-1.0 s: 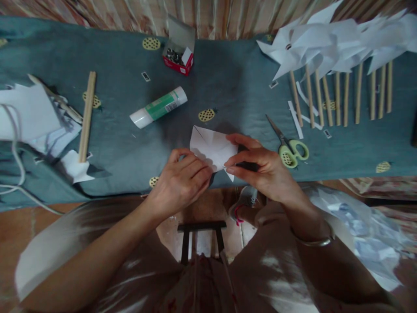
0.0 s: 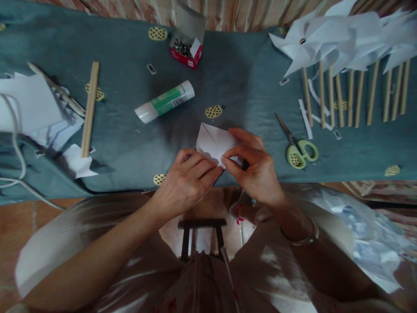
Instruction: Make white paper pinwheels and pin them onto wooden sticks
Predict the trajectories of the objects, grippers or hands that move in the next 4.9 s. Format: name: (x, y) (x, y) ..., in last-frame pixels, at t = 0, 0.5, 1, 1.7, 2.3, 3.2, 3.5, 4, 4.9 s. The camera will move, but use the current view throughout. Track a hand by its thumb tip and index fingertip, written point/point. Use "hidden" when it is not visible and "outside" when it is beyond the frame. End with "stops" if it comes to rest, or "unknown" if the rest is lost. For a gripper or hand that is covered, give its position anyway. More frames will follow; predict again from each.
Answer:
white paper pinwheel without a stick: (217, 150) (217, 149) (217, 149) (216, 150) (218, 147) (216, 145) (217, 146) (221, 147) (226, 152)
left hand: (217, 177)/(225, 171) (217, 177)/(224, 171) (218, 178)/(224, 173) (219, 178)/(224, 173) (221, 173)/(222, 170) (220, 168)/(224, 162) (227, 171)/(225, 167) (223, 168)/(220, 169) (218, 177)/(219, 175)
right hand: (227, 158)/(224, 162) (227, 158)/(221, 160) (226, 159)/(222, 159) (228, 164)/(214, 162) (228, 167)/(212, 159) (246, 152)/(233, 144) (246, 154)/(233, 146) (253, 158)/(238, 148) (238, 167)/(235, 165)

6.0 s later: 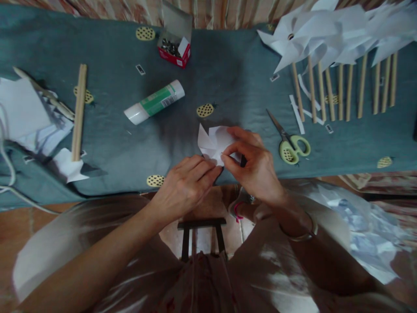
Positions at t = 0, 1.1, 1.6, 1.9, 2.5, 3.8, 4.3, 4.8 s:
left hand: (215, 178)/(220, 170) (216, 178)/(220, 171) (217, 178)/(220, 173) (216, 177)/(219, 172) (213, 171)/(219, 166) (217, 174)/(218, 172) (217, 179)/(215, 180) (216, 179)/(216, 178)
right hand: (227, 155)/(225, 159) (226, 155)/(219, 155) (228, 162)/(214, 157) (225, 164)/(211, 155) (237, 153)/(224, 143) (244, 152)/(239, 139) (236, 173)/(232, 172) (235, 176)/(230, 174)

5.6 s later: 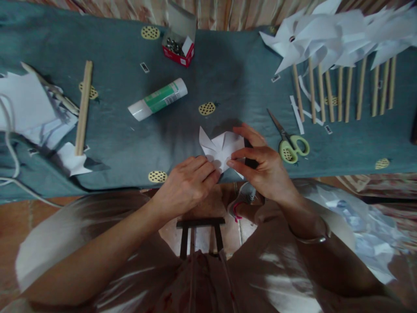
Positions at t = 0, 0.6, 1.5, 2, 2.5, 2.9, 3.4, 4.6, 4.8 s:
right hand: (228, 163)/(227, 165) (228, 160)/(227, 163) (227, 160)/(227, 163) (227, 160)/(227, 162) (227, 162)/(225, 161) (228, 162)/(223, 161) (227, 162)/(216, 158) stops

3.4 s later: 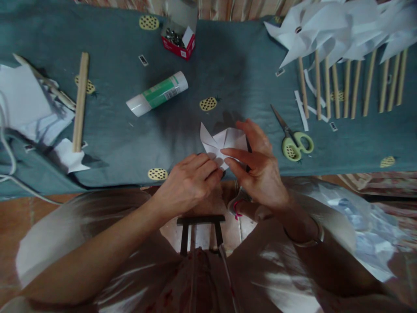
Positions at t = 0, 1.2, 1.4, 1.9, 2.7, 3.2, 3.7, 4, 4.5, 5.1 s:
white paper pinwheel without a stick: (221, 150) (220, 148) (221, 149) (222, 148) (224, 148) (223, 146) (227, 148) (225, 140) (224, 135) (224, 132)
left hand: (221, 174)/(219, 174) (216, 174)/(216, 172) (216, 175)/(217, 172) (221, 173)/(228, 164) (220, 174)/(226, 167) (204, 149)/(199, 137) (228, 148)/(229, 150) (231, 147)/(230, 147) (233, 142)/(231, 143) (232, 132)/(227, 141)
right hand: (229, 159)/(218, 155) (227, 162)/(216, 157) (230, 160)/(216, 157) (237, 162)/(219, 155) (235, 158)/(228, 156) (238, 153)/(237, 154) (237, 159)/(238, 162) (234, 155)/(235, 159) (234, 146)/(233, 152) (236, 140)/(233, 148)

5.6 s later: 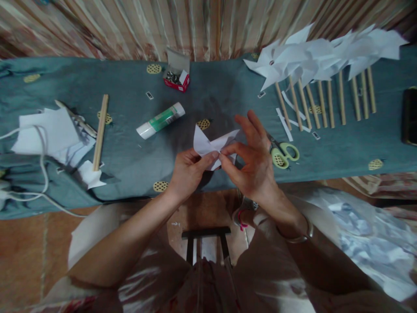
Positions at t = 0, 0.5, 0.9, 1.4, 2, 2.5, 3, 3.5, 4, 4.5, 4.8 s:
white paper pinwheel without a stick: (215, 149) (215, 149) (215, 149) (212, 139) (219, 145) (227, 159) (228, 163) (228, 163) (227, 161) stops
left hand: (222, 152)/(222, 154) (222, 153)/(222, 154) (221, 152)/(221, 155) (216, 142)/(214, 144) (222, 149)/(219, 151) (227, 163)/(225, 165) (229, 167)/(225, 169) (229, 169)/(226, 170) (230, 166)/(223, 172) (231, 166)/(226, 170) (229, 165)/(226, 169)
right hand: (225, 155)/(224, 162) (224, 155)/(225, 162) (222, 155)/(223, 162) (248, 139)/(245, 131) (248, 143)/(243, 134) (244, 166)/(239, 160) (251, 169)/(238, 170) (244, 171)/(237, 173) (234, 167)/(234, 170) (233, 165)/(235, 170) (232, 164)/(235, 169)

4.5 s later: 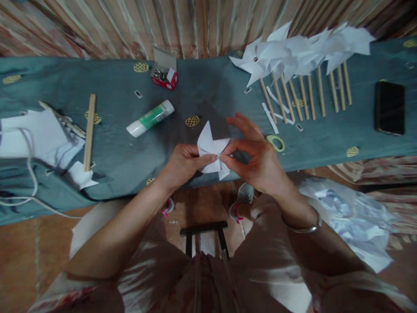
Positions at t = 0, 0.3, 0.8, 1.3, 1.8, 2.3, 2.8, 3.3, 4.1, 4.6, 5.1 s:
white paper pinwheel without a stick: (216, 153) (215, 152) (215, 153) (214, 153) (212, 148) (200, 132) (206, 139) (205, 138) (205, 143) (202, 145) (179, 129)
left hand: (220, 159)/(215, 163) (218, 158)/(216, 163) (217, 158)/(214, 163) (219, 158)/(215, 163) (214, 150)/(213, 153) (203, 135)/(202, 135) (209, 142)/(205, 146) (207, 141)/(204, 145) (207, 144)/(204, 149) (204, 147)/(202, 147) (178, 130)/(176, 131)
right hand: (221, 158)/(224, 162) (220, 157)/(223, 161) (222, 157)/(223, 161) (223, 156)/(223, 161) (222, 151)/(222, 142) (227, 133)/(229, 125) (207, 139)/(212, 143) (205, 139)/(212, 142) (201, 145)/(203, 138) (197, 145)/(201, 142) (200, 114)/(206, 120)

